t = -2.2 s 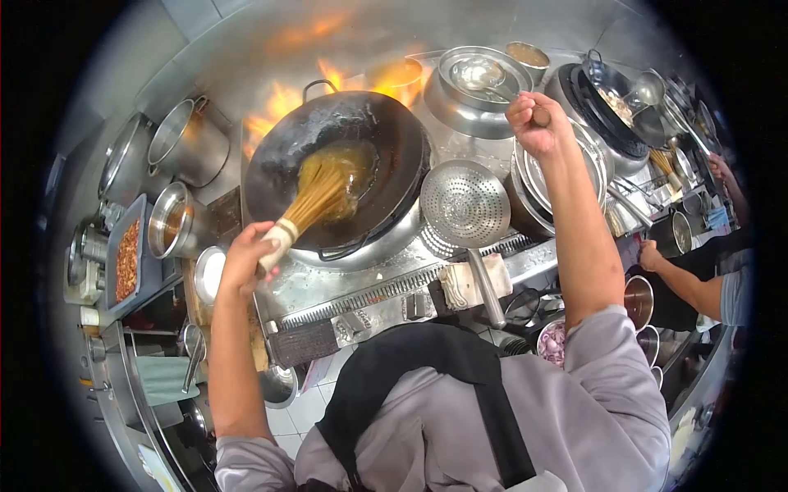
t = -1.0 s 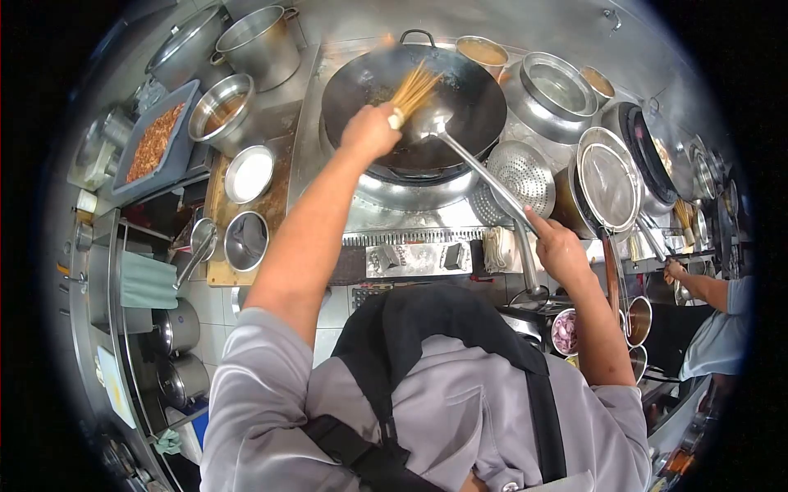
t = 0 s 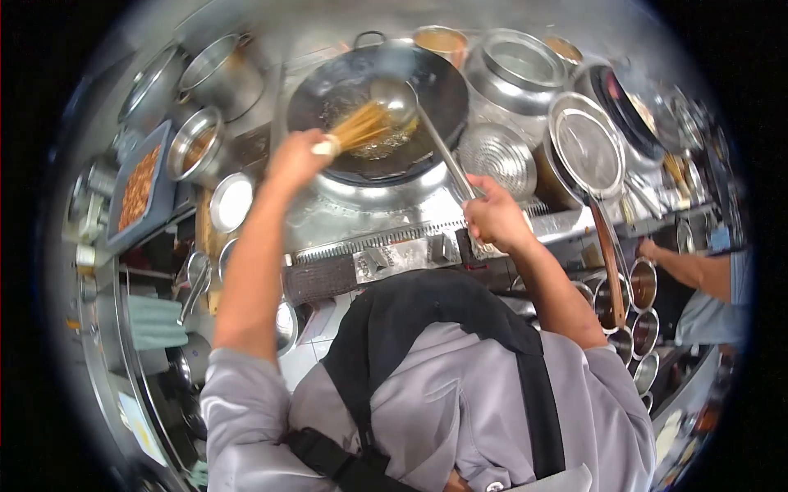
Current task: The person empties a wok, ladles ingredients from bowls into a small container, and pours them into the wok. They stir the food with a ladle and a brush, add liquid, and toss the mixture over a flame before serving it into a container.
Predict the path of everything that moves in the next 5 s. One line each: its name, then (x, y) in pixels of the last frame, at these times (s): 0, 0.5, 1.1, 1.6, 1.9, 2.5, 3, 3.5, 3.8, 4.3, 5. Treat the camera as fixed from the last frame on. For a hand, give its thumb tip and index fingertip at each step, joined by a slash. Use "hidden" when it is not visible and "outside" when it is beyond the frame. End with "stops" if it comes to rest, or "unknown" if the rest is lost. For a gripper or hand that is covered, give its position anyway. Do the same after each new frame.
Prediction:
bamboo wok brush: (352, 130) (413, 71) (447, 122) (374, 143) (340, 118) (361, 102) (331, 108) (336, 110) (356, 96) (370, 69) (322, 98)
long steel ladle with wooden grip: (433, 135) (511, 209) (509, 205) stops
dark gray cloth: (238, 267) (238, 267) (238, 267) (238, 267) (238, 258) (243, 275) (303, 280) (339, 200) (357, 179) (342, 178) (340, 178)
left hand: (331, 155)/(325, 143) (401, 82)/(398, 80) (445, 150)/(447, 139) (322, 237)/(303, 214) (243, 262)/(219, 260) (225, 276)/(242, 249) (277, 275)/(301, 259) (310, 183)/(336, 181) (353, 161)/(355, 162) (349, 163)/(339, 165) (345, 164)/(337, 164)
right hand: (474, 206)/(472, 182) (509, 308)/(521, 281) (493, 145)/(465, 145) (407, 124)/(396, 113) (365, 116)/(360, 106) (382, 105)/(377, 92) (365, 109)/(354, 101) (374, 113)/(365, 106) (382, 105)/(376, 96) (397, 89)/(393, 80) (358, 114)/(352, 99)

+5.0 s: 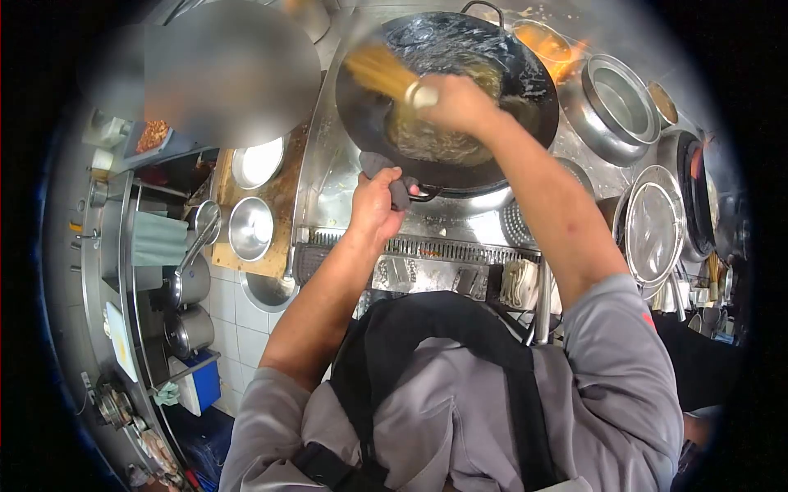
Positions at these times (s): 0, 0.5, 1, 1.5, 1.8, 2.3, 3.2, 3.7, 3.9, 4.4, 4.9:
large black wok: (446, 101) (446, 100) (442, 99) (492, 103) (485, 123) (445, 99) (446, 101) (447, 103) (445, 103) (449, 102) (450, 109)
bamboo wok brush: (392, 77) (446, 58) (572, 167) (544, 194) (531, 238) (635, 83) (533, 81) (502, 88) (501, 42) (559, 33) (568, 53)
dark gray cloth: (387, 177) (386, 176) (359, 177) (380, 218) (380, 241) (404, 186) (411, 198) (415, 206) stops
left hand: (397, 170)/(387, 163) (400, 170)/(397, 168) (379, 180)/(365, 160) (395, 234)/(362, 187) (402, 254)/(368, 212) (417, 184)/(402, 170) unknown
right hand: (431, 114)/(428, 90) (470, 98)/(469, 77) (565, 210)/(567, 178) (502, 211)/(526, 184) (494, 271)/(515, 227) (640, 150)/(646, 111) (545, 115)/(543, 93) (530, 109)/(533, 91) (503, 84)/(513, 65) (558, 81)/(570, 65) (556, 100)/(565, 94)

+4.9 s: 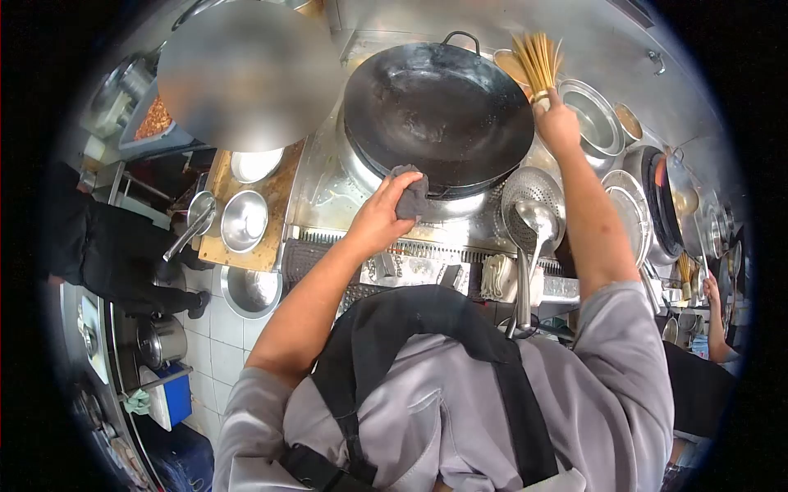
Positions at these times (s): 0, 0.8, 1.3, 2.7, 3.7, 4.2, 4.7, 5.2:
bamboo wok brush: (539, 71) (336, 164) (308, 208) hidden (310, 211) stops
long steel ladle with wooden grip: (537, 248) (537, 248) (537, 248) (537, 248) (537, 248) (545, 270) (463, 99) (256, 103)
dark gray cloth: (410, 193) (244, 222) stops
left hand: (411, 220)/(416, 174) (292, 233)/(283, 196) (316, 246)/(309, 219) outside (346, 345)/(344, 336) (325, 316)/(324, 309) (307, 355)/(303, 356) (286, 360)/(286, 362)
right hand: (529, 112)/(536, 108) (350, 248)/(360, 212) outside outside (458, 411)/(477, 404) (519, 347)/(526, 336) (449, 234)/(447, 196) (241, 144)/(249, 138)

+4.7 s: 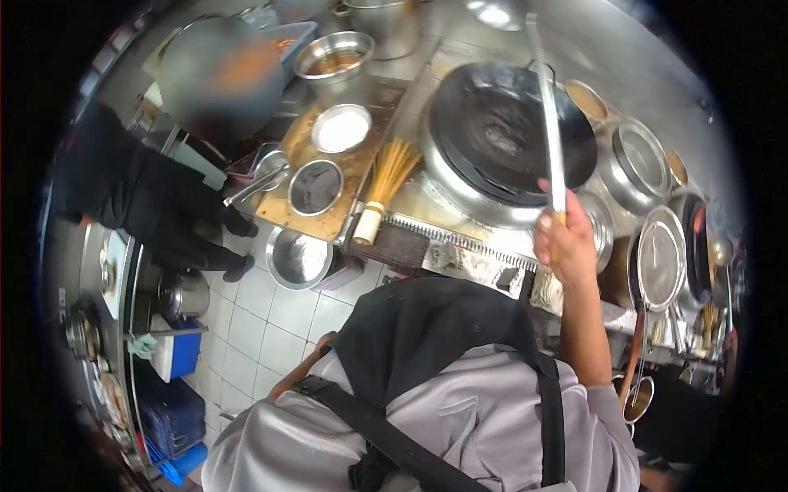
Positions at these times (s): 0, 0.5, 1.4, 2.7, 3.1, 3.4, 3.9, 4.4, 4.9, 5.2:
long steel ladle with wooden grip: (547, 117) (348, 80) (619, 223) (568, 300) stops
left hand: (342, 334)/(337, 335) (317, 336)/(316, 338) (361, 302)/(359, 302) (500, 341)/(512, 336) (498, 359)/(508, 354) (465, 426)/(475, 420) (454, 446)/(462, 439) (482, 484)/(487, 478) outside outside
right hand: (540, 218)/(540, 189) (347, 107)/(356, 104) (585, 309)/(601, 290) (339, 431)/(338, 430) outside outside outside outside stops

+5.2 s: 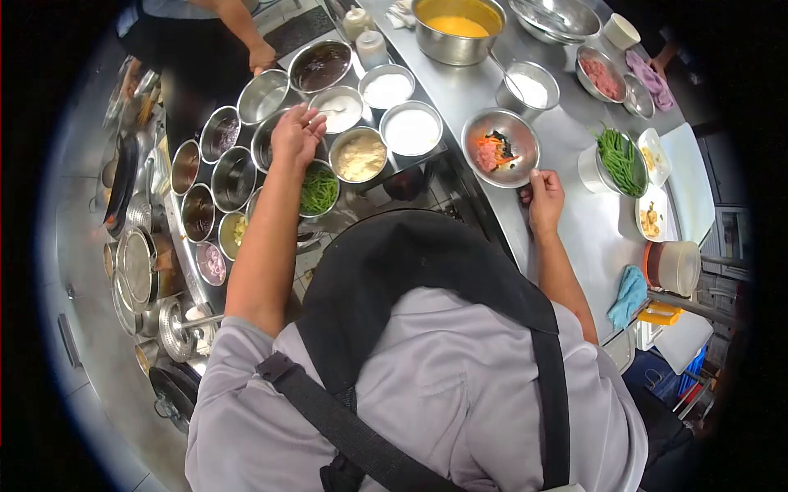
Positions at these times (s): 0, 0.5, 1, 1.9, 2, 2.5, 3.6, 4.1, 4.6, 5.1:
shallow steel ingredient bowl: (500, 148) (483, 141) (323, 196) (222, 350) (222, 343) (223, 315) (203, 288) (194, 302) (209, 330) (203, 440)
small metal seasoning spoon: (330, 111) (324, 120) (315, 124) (315, 124) (315, 124) (315, 124) (315, 124) (315, 124) (315, 124) hidden
metal serving spoon: (275, 205) (275, 205) (275, 205) (272, 220) (277, 213) (281, 216) (288, 185) (287, 201) (280, 217) (282, 209)
left hand: (302, 106)/(304, 106) (289, 141)/(289, 136) (303, 229)/(304, 230) (229, 368)/(229, 371) (230, 362)/(230, 365) (232, 339)/(232, 343) (214, 304)/(215, 311) (209, 320)/(210, 328) (227, 351)/(229, 355) (227, 448)/(230, 449)
right hand: (534, 170)/(534, 179) (517, 149)/(522, 159) (363, 175)/(367, 179) (263, 212)/(269, 214) (275, 209)/(276, 209) (276, 215)/(274, 217) (250, 209)/(249, 210) (270, 204)/(271, 196) (244, 219)/(241, 215) (232, 319)/(223, 310)

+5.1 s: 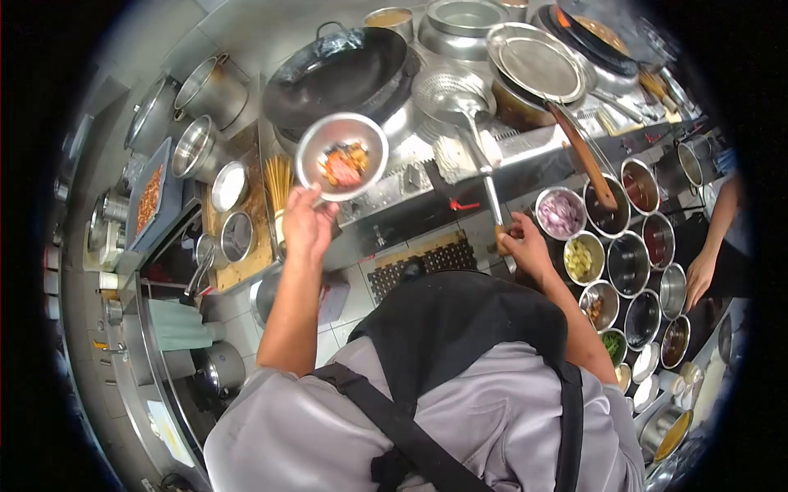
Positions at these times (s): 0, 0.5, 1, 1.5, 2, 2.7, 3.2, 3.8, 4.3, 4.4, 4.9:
long steel ladle with wooden grip: (483, 166) (475, 101) (388, 67) (409, 82) (540, 231) outside (639, 432) (525, 208) (320, 123) (322, 122) (339, 94)
shallow steel ingredient bowl: (341, 156) (304, 70) (271, 24) (266, 53) (439, 118) outside outside outside hidden hidden hidden
left hand: (315, 184)/(312, 189) (308, 86)/(307, 85) (282, 42)/(282, 38) (266, 70)/(265, 71) (398, 130)/(400, 121) (561, 455)/(555, 451) (402, 296)/(398, 284) (370, 301)/(370, 300) (323, 121)/(322, 122) (333, 120)/(330, 123) (333, 119)/(329, 123)
right hand: (503, 234)/(510, 218) (486, 214)/(495, 203) (436, 167)/(451, 151) (434, 190)/(440, 177) (494, 337)/(501, 356) (518, 491)/outside (533, 453)/(535, 457) (508, 341)/(513, 339) (425, 213)/(418, 164) (409, 177)/(402, 142) (410, 123)/(401, 103)

